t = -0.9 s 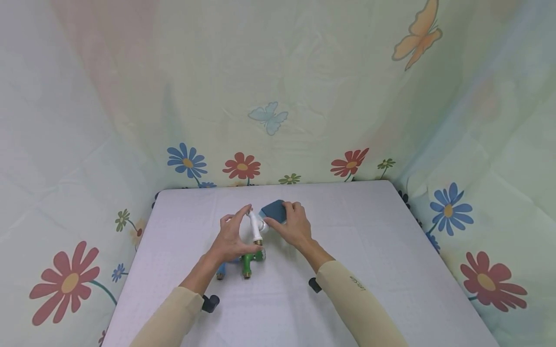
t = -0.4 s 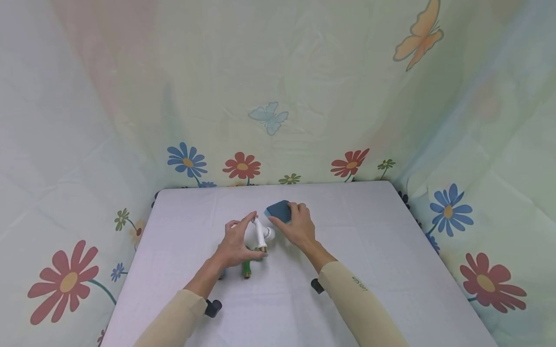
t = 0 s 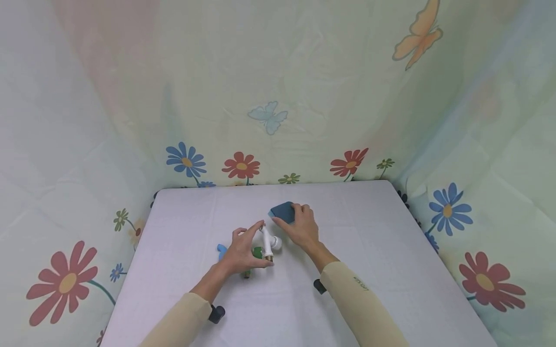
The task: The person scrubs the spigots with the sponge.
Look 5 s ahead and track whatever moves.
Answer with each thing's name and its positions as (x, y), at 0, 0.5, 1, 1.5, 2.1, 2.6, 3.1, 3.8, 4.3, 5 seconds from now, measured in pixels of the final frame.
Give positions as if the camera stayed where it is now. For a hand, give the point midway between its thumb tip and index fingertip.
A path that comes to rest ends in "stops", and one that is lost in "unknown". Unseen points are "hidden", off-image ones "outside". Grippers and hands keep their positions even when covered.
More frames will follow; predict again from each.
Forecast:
white spigot: (269, 243) (276, 249) (274, 249) (271, 250) stops
dark blue sponge: (282, 212) (289, 215) (293, 219) (291, 219) (294, 219) (296, 223) stops
left hand: (281, 242) (287, 248) (286, 247) (283, 248) (283, 252) (282, 252) (282, 253) (281, 254) (282, 258) (282, 259)
right hand: (297, 212) (303, 215) (306, 218) (304, 219) (306, 219) (310, 221) stops

